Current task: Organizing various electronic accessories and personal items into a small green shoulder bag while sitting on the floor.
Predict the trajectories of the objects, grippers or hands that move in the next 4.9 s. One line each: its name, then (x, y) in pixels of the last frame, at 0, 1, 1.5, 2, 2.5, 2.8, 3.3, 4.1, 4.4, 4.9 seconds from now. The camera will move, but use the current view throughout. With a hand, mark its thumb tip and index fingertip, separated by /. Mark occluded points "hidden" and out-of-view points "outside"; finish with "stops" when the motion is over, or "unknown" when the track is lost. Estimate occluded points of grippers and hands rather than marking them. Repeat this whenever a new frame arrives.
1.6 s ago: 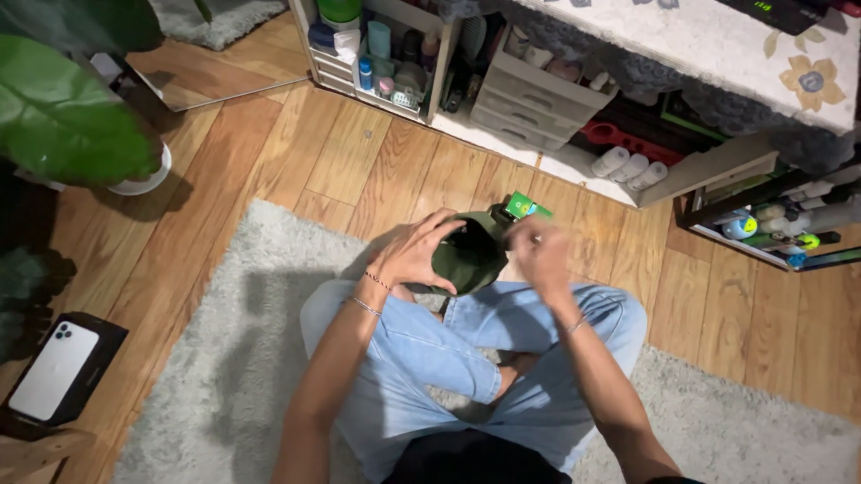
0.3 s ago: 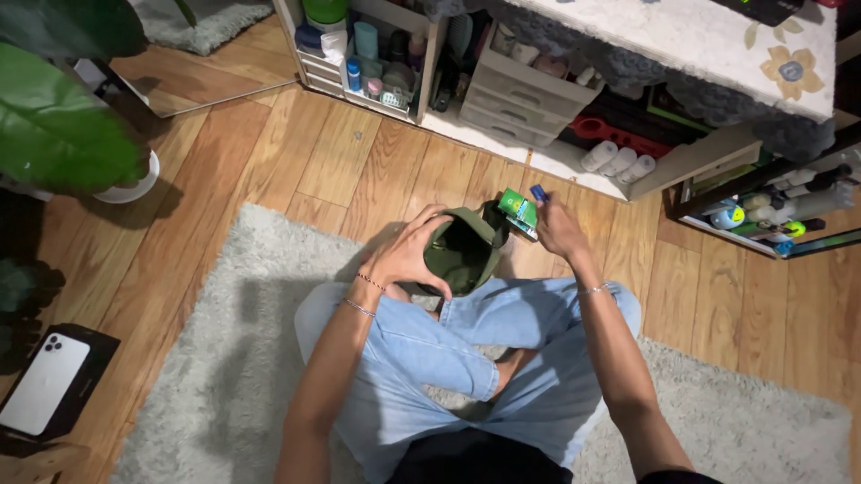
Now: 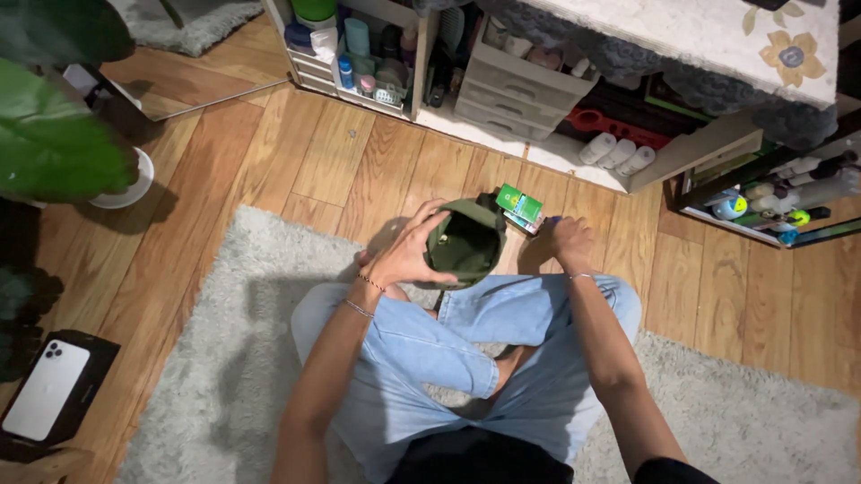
olive green shoulder bag: (465, 242) (465, 232) (461, 236) (464, 233) (462, 235) (458, 233) (458, 232) (470, 234) (451, 221) (459, 218)
left hand: (453, 282)/(449, 213) (455, 261)/(450, 203) (458, 280)/(455, 211) (453, 273)/(452, 204) (452, 270)/(451, 207) (449, 267)/(447, 204) (450, 265)/(449, 200) (453, 266)/(453, 206) (443, 257)/(432, 188) (440, 230)/(432, 181)
right hand: (559, 226)/(567, 225) (535, 227)/(542, 190) (482, 238)/(478, 226) (440, 238)/(433, 218) (455, 224)/(455, 209) (465, 232)/(461, 223) (461, 230)/(453, 233) (447, 230)/(442, 217) (475, 231)/(473, 221) outside

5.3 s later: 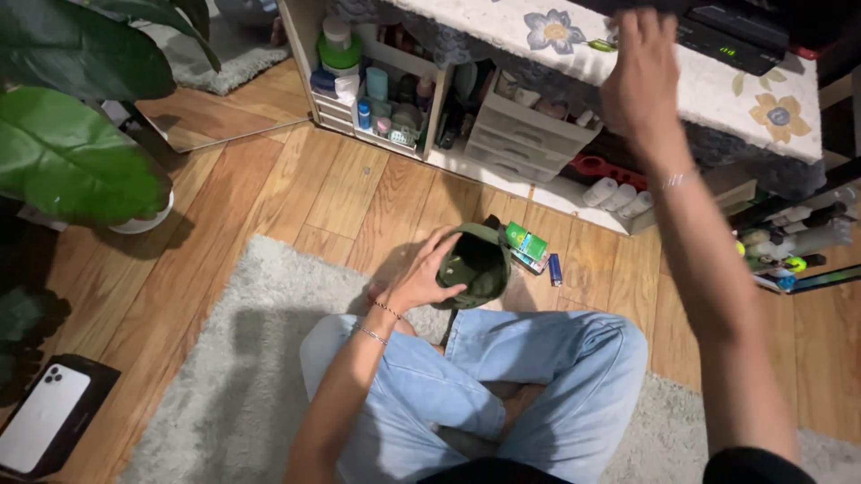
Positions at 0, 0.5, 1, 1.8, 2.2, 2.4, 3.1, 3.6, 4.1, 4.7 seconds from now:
small green chili pepper: hidden hidden hidden (652, 58) (633, 63) stops
left hand: (463, 288)/(459, 234) (466, 283)/(461, 227) (465, 282)/(460, 227) (457, 268)/(452, 221) (460, 275)/(468, 233) (447, 267)/(465, 232) (441, 267)/(465, 236) stops
right hand: (619, 68)/(604, 56) (465, 275)/(465, 263) (447, 259)/(442, 238) (647, 61)/(655, 51) (632, 96)/(637, 88) (538, 236)/(531, 230) (446, 266)/(441, 254) (453, 263)/(451, 254) (517, 223)/(511, 224) (653, 69)/(655, 65)

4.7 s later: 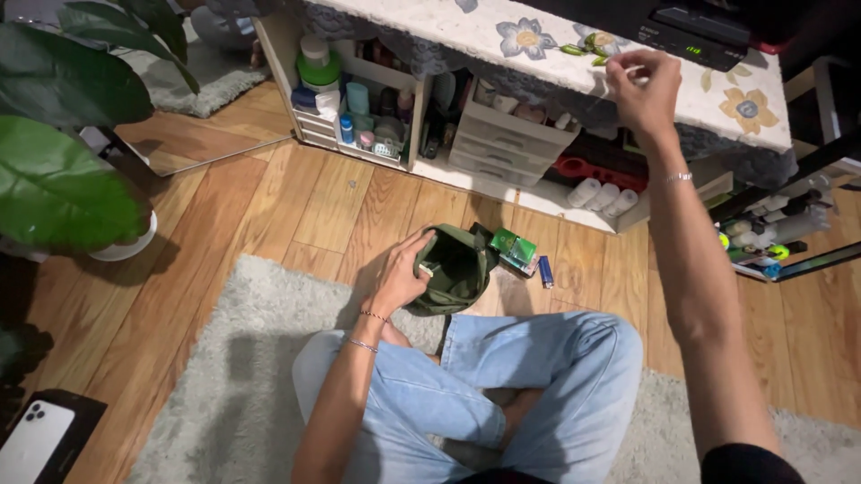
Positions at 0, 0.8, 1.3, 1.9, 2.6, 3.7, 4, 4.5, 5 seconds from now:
olive green shoulder bag: (451, 269) (454, 268) (444, 265) (460, 290) (460, 290) (453, 288) (439, 297) (432, 289) (428, 289)
folded cream paper slip: hidden hidden (438, 277) (501, 320) (498, 319) hidden hidden hidden (449, 332)
left hand: (419, 269)/(433, 229) (418, 278)/(437, 237) (412, 280)/(432, 235) (435, 305)/(443, 257) (433, 302)/(440, 253) (419, 301)/(440, 256) (398, 303)/(425, 263) (399, 302)/(425, 266) (387, 301)/(406, 258)
right hand: (613, 66)/(615, 62) (430, 283)/(417, 275) (454, 288)/(451, 281) (508, 322)/(509, 314) (509, 320)/(508, 310) (432, 299)/(426, 292) (419, 320)/(408, 312) (444, 325)/(437, 316) (478, 355)/(454, 316)

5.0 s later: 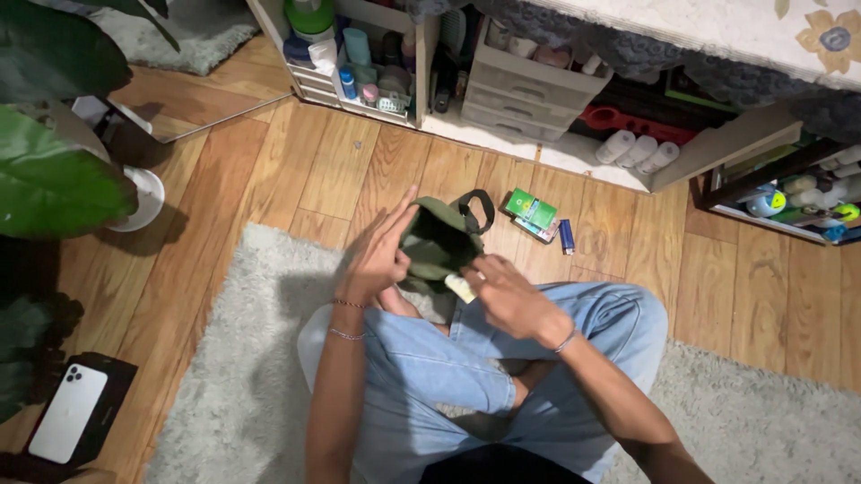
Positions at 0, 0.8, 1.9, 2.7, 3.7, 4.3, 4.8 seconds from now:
olive green shoulder bag: (439, 242) (451, 240) (457, 233) (457, 238) (444, 228) (451, 231) (452, 233)
left hand: (395, 255)/(414, 209) (420, 247)/(440, 218) (434, 237)/(434, 222) (419, 249)/(426, 230) (483, 280)/(493, 261) (492, 271)/(493, 265) (407, 236)/(399, 235)
right hand: (491, 310)/(466, 270) (502, 246)/(487, 209) (460, 259)/(458, 250) (488, 254)/(499, 209) (498, 263)/(497, 257) (490, 272)/(494, 265) (510, 264)/(513, 249)

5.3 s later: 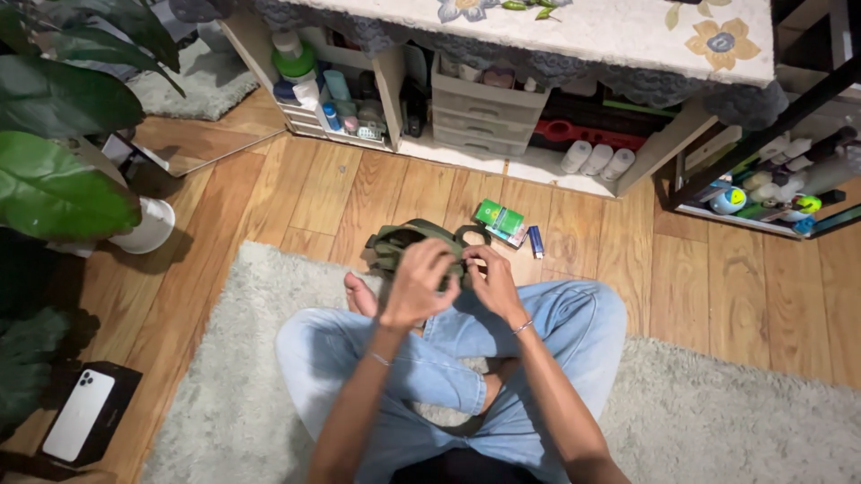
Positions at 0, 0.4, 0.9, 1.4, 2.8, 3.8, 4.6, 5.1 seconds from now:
olive green shoulder bag: (414, 251) (412, 256) (407, 258) (426, 254) (397, 225) stops
bright green box: (499, 218) (499, 218) (499, 218) (499, 218) (506, 213) (624, 241) (623, 213) (625, 219)
dark teal pack: (504, 235) (504, 235) (504, 235) (504, 235) (521, 223) (681, 223) (749, 177) (752, 170)
left hand: (447, 270)/(446, 254) (466, 286)/(466, 274) (458, 285)/(456, 273) (429, 251)/(426, 252) (483, 206)/(467, 193) (620, 235)/(622, 222) (609, 215)/(605, 207) (610, 221)/(604, 213)
right hand: (470, 261)/(466, 256) (481, 279)/(468, 271) (466, 290)/(464, 260) (459, 274)/(463, 267) (523, 227)/(520, 211) (680, 232)/(691, 212) (737, 192)/(744, 174) (737, 191)/(753, 170)

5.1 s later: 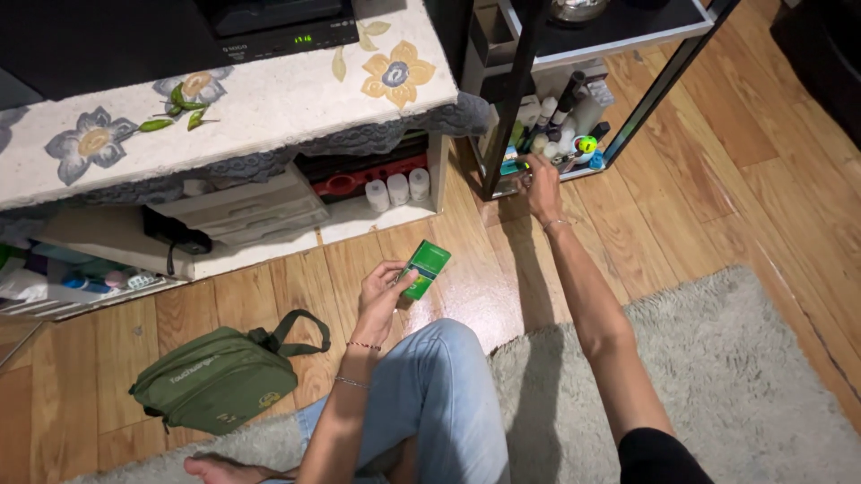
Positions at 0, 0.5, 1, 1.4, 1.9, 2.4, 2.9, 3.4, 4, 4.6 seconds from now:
bright green box: (424, 269) (433, 261) (437, 275) (447, 277) (454, 297) (483, 262) (576, 12) (564, 8) outside outside
left hand: (414, 274)/(408, 265) (430, 271)/(418, 262) (437, 278)/(422, 259) (445, 292)/(430, 270) (451, 301)/(440, 290) (459, 314)/(444, 280) (422, 295)/(412, 271) (417, 293)/(408, 275) (414, 294)/(405, 275) (418, 288)/(412, 270)
right hand: (518, 180)/(519, 158) (476, 252)/(473, 238) (459, 291)/(455, 254) (476, 267)/(488, 243) (444, 311)/(457, 269) (465, 276)/(483, 250) (539, 40)/(597, 4) (531, 42)/outside (562, 35)/outside (600, 16)/outside

